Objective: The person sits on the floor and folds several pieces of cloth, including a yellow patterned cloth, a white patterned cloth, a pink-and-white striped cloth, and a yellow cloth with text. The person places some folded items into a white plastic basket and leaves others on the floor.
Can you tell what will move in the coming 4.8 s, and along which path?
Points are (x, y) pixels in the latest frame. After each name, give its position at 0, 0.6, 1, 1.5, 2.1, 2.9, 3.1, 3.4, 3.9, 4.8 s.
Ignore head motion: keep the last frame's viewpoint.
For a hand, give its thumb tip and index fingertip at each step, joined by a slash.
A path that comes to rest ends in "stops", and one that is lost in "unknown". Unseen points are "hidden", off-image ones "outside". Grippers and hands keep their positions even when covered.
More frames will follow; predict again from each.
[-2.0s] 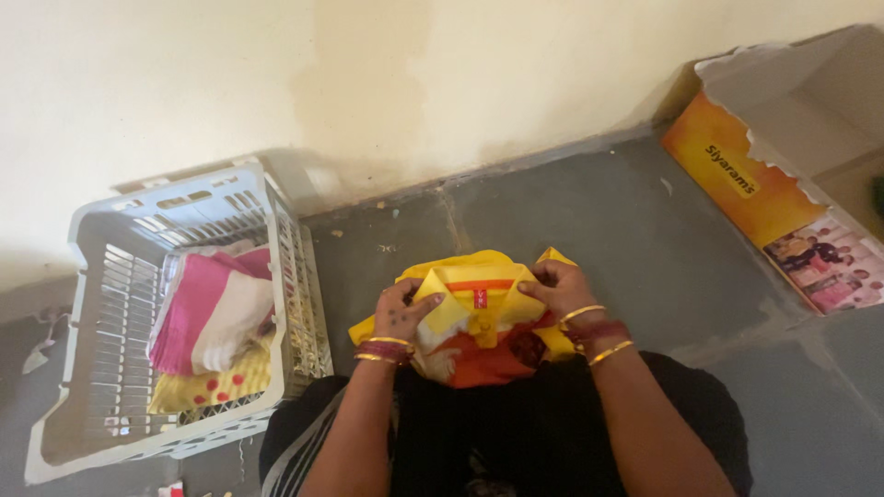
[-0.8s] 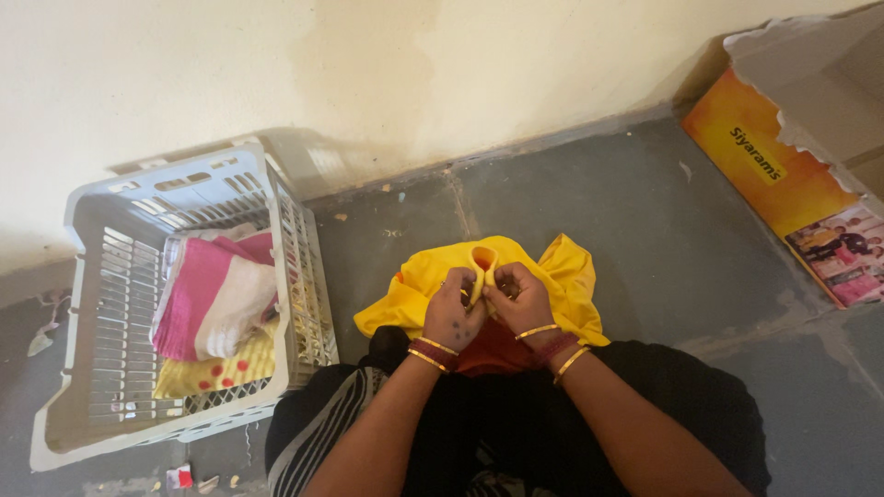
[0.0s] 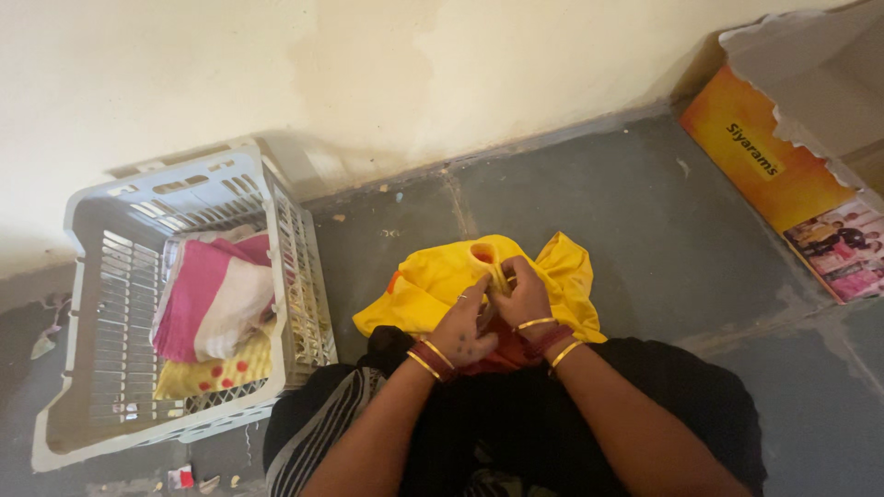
yellow printed polo shirt: (479, 293) (511, 306) (539, 269) (470, 200) (464, 164) (452, 205) (448, 212) (453, 229) (427, 225) (389, 233)
left hand: (493, 335)/(486, 275) (496, 290)/(490, 252) (527, 192)/(508, 144) (434, 11)/outside outside outside outside (361, 49)/(405, 44) (257, 31)/(292, 15) (217, 4)/(361, 58)
right hand: (488, 282)/(503, 267) (507, 281)/(498, 249) (573, 276)/(562, 239) (603, 198)/(606, 190) (553, 213)/(562, 200) (545, 233)/(543, 227) (548, 237)/(540, 235) (557, 227)/(564, 196) (536, 231)/(534, 210) (475, 306)/(474, 301)

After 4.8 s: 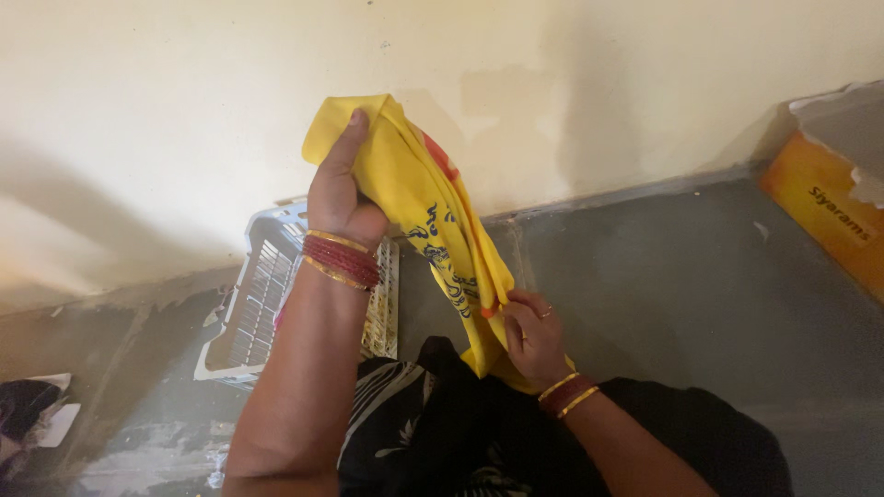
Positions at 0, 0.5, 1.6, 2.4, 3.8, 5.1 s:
yellow printed polo shirt: (435, 237) (457, 244) (486, 221) (523, 244) (551, 389) (549, 382)
left hand: (354, 110)/(418, 131) (385, 121)/(441, 133) (383, 133)/(370, 112) (431, 280)/(422, 250) outside (531, 471)/(551, 464)
right hand: (507, 313)/(504, 308) (517, 295)/(530, 287) (696, 138)/(700, 125) (817, 261)/(819, 253) (753, 439)/(741, 422) outside/(615, 496)

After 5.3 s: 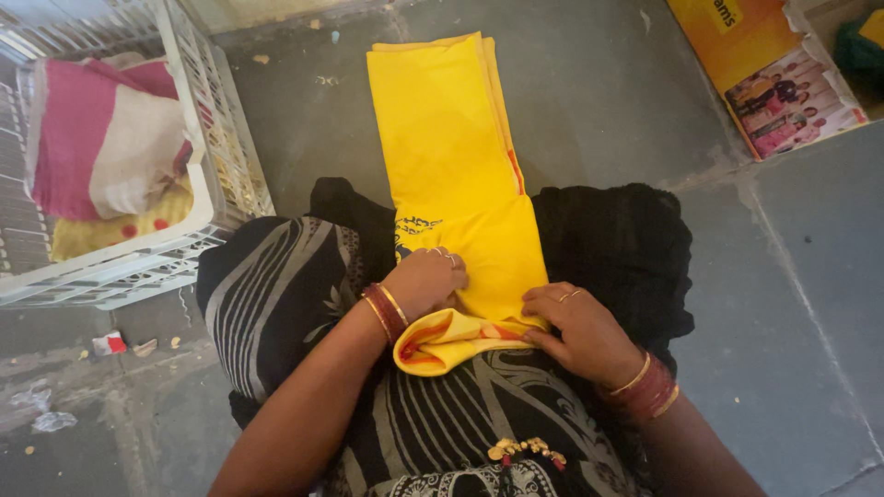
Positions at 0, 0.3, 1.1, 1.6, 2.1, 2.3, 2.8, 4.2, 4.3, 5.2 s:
yellow printed polo shirt: (459, 207) (456, 206) (456, 204) (460, 213) (454, 212) (457, 215) (453, 211) (449, 164) (448, 165) (448, 173)
left hand: (454, 293)/(458, 285) (459, 277)/(459, 265) (452, 288)/(447, 273) (465, 283)/(458, 267) (464, 328)/(470, 321) (467, 325)/(473, 318) (439, 275)/(475, 266) (420, 249)/(358, 194) (423, 258)/(365, 190) (434, 297)/(413, 270)
right hand: (528, 336)/(529, 310) (537, 327)/(529, 303) (547, 326)/(540, 303) (520, 304)/(519, 280) (574, 315)/(561, 288) (573, 317)/(560, 294) (586, 327)/(543, 295) (534, 220)/(538, 203) (537, 222)/(544, 206) (518, 301)/(511, 245)

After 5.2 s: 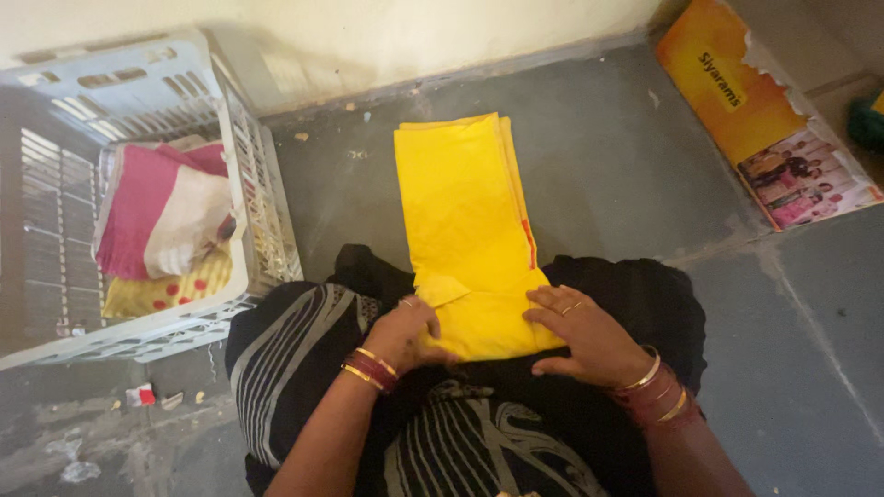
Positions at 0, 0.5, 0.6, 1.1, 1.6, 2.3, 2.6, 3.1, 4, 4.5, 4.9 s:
yellow printed polo shirt: (467, 243) (466, 240) (467, 240) (466, 214) (464, 214) (460, 216) (461, 213) (460, 206) (457, 198) (458, 191) (454, 197)
left hand: (451, 361)/(431, 332) (445, 368)/(450, 323) (436, 370)/(452, 306) (440, 265)/(437, 270) (432, 276)/(426, 278) (431, 287)/(423, 256) (443, 291)/(446, 268) (446, 263)/(438, 244) (420, 220)/(402, 220) (431, 230)/(423, 231) (411, 241)/(396, 227)
right hand: (533, 369)/(526, 314) (545, 335)/(527, 304) (548, 344)/(528, 302) (523, 246)/(513, 249) (515, 259)/(510, 254) (524, 260)/(521, 237) (508, 287)/(497, 268) (507, 275)/(502, 256) (508, 208)/(522, 189) (497, 251)/(489, 225) (499, 244)/(492, 227)

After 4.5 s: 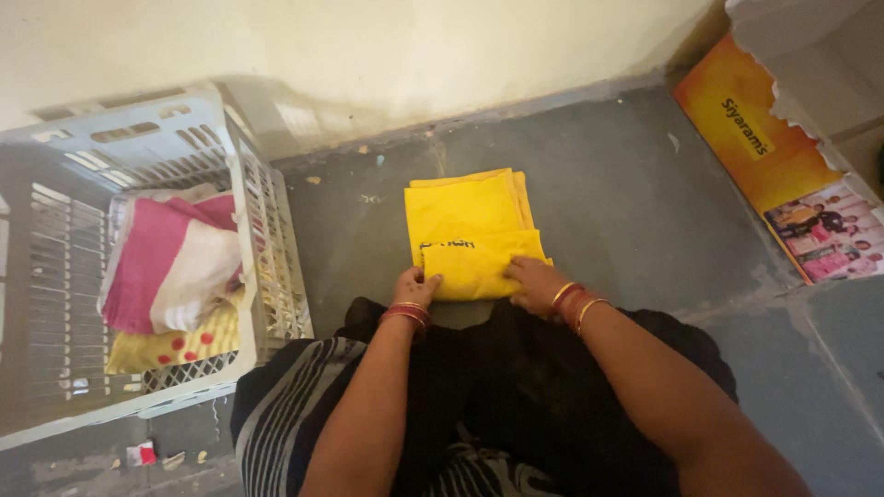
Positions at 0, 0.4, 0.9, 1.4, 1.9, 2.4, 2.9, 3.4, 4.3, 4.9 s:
yellow printed polo shirt: (472, 236) (468, 244) (466, 240) (466, 248) (484, 265) (477, 254) (478, 255) (469, 250) (660, 190) (641, 182)
left hand: (443, 275)/(435, 275) (423, 288)/(408, 273) (450, 284)/(455, 259) (448, 295)/(448, 280) (438, 252)/(429, 235) (464, 260)/(456, 228) (469, 295)/(467, 252) (467, 297)/(465, 251) (461, 288)/(455, 264) (462, 295)/(456, 272)
right hand: (512, 300)/(504, 273) (514, 294)/(507, 275) (507, 303)/(503, 256) (529, 282)/(511, 268) (525, 259)/(523, 239) (508, 246)/(512, 218) (505, 241)/(512, 222) (512, 246)/(529, 232) (662, 208)/(687, 196) (603, 208)/(634, 178)

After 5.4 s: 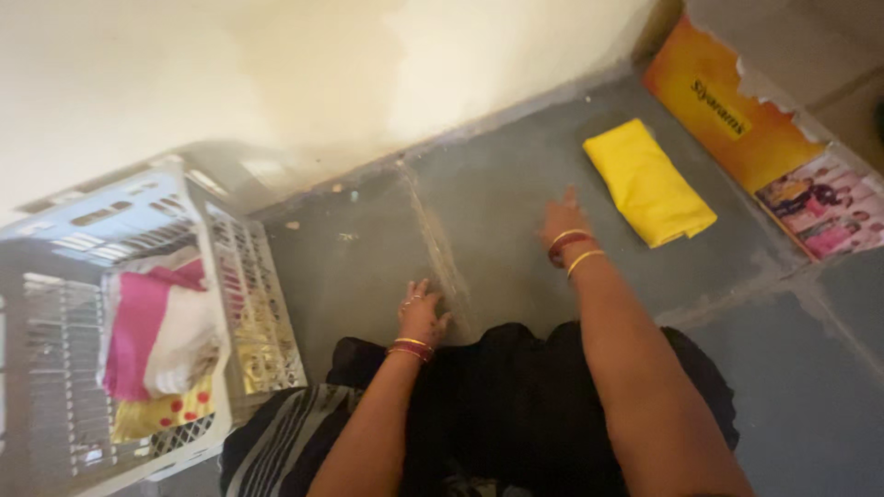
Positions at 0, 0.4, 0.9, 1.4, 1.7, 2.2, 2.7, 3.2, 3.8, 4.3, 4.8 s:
pink-and-white striped cloth: (160, 329) (160, 329) (160, 329) (164, 330) (135, 317) (164, 186) (457, 273) (455, 283) (456, 275) (458, 274) (457, 267)
left hand: (449, 318)/(441, 295) (445, 324)/(437, 303) (216, 357)/(210, 339) (174, 338)/(153, 326) (77, 342)/(47, 329) outside (427, 363)/(428, 350) (432, 366)/(429, 360) (453, 354)/(445, 343) (442, 341)/(432, 334) (429, 306)/(417, 305)
right hand: (542, 229)/(552, 207) (459, 323)/(450, 295) (468, 369)/(461, 345) (462, 372)/(457, 355) (461, 371)/(457, 355) (467, 368)/(464, 345) (477, 361)/(467, 332) (469, 353)/(467, 316) (480, 363)/(473, 340) (479, 365)/(478, 344) (479, 361)/(479, 347)

